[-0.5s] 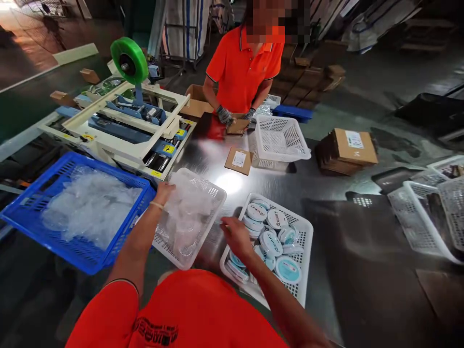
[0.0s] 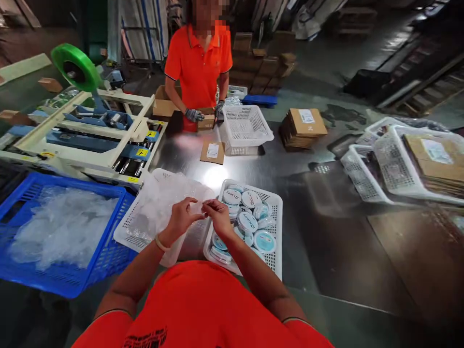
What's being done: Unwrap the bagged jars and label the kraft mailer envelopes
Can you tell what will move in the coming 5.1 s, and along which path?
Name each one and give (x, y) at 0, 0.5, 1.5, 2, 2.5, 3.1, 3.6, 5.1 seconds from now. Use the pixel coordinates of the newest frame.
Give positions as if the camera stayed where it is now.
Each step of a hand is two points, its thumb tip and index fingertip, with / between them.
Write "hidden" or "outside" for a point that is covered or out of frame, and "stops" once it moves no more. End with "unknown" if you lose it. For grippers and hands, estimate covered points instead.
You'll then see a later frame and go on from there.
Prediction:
clear bubble wrap pouch: (196, 207) (198, 216) (200, 217) (205, 209) (219, 206) (210, 177) hidden (202, 164)
stack of round white tins: hidden hidden (259, 196) (243, 198) (225, 201) (210, 173) hidden (202, 166)
left hand: (200, 211)/(195, 205) (194, 213)/(195, 209) (196, 221)/(201, 219) (200, 211)/(207, 207) (216, 207)/(222, 195) (213, 171)/(219, 160) unknown
right hand: (203, 204)/(205, 204) (209, 217)/(209, 219) (259, 196)/(262, 199) unknown

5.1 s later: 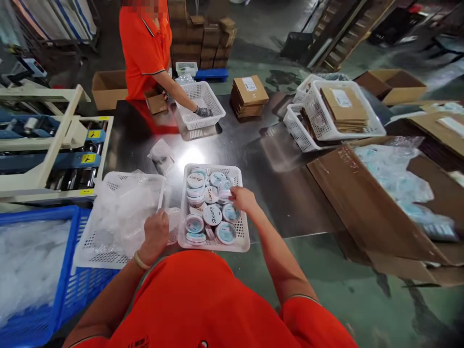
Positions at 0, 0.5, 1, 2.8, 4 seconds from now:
clear bubble wrap pouch: (171, 222) (173, 215) (178, 205) (145, 163) (145, 163)
stack of round white tins: (226, 193) (206, 195) (182, 197) (146, 165) (146, 165)
left hand: (166, 219)/(169, 222) (161, 220)/(171, 218) (176, 207)/(178, 201) unknown

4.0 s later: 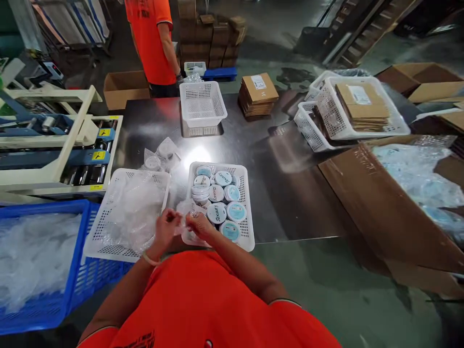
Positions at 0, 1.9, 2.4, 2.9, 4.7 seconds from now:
empty white plastic basket: (202, 103) (202, 103) (202, 103) (203, 98) (316, 205)
clear bubble wrap pouch: (185, 215) (195, 192) (197, 176) (178, 150) (173, 161)
stack of round white tins: hidden (195, 184) (197, 176) (179, 151) (174, 162)
right hand: (182, 214)/(189, 222) (197, 191)/(199, 180) (198, 180)/(197, 173) (211, 130)/(212, 117) (252, 187)/(249, 188)

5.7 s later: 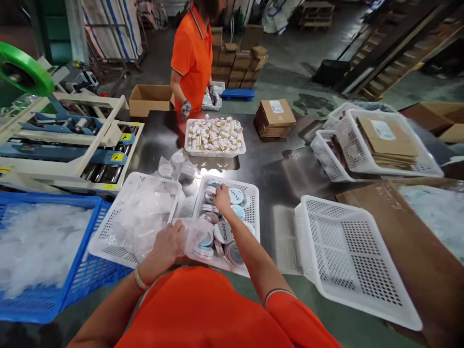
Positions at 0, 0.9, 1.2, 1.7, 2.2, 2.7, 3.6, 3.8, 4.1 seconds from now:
clear bubble wrap pouch: (194, 235) (196, 198) (200, 192) (175, 158) (165, 159) stops
stack of round white tins: (212, 194) (199, 192) (199, 192) (172, 157) (165, 161) stops
clear bubble wrap pouch: hidden hidden hidden hidden hidden (123, 182) (179, 207) stops
left hand: (176, 235)/(185, 234) (188, 196)/(193, 189) (193, 203)/(201, 187) (165, 153)/(168, 145) (151, 185)/(151, 182) (128, 183)/(118, 183) (173, 219)/(179, 219) (171, 223)/(183, 217) (170, 224)/(174, 226)
right hand: (214, 195)/(214, 192) (195, 203)/(202, 191) (203, 197)/(200, 192) (215, 203)/(218, 196) (208, 210)/(212, 204) (193, 216)/(196, 208) (220, 216)/(222, 209) (221, 207)/(223, 208) (213, 203)/(219, 206)

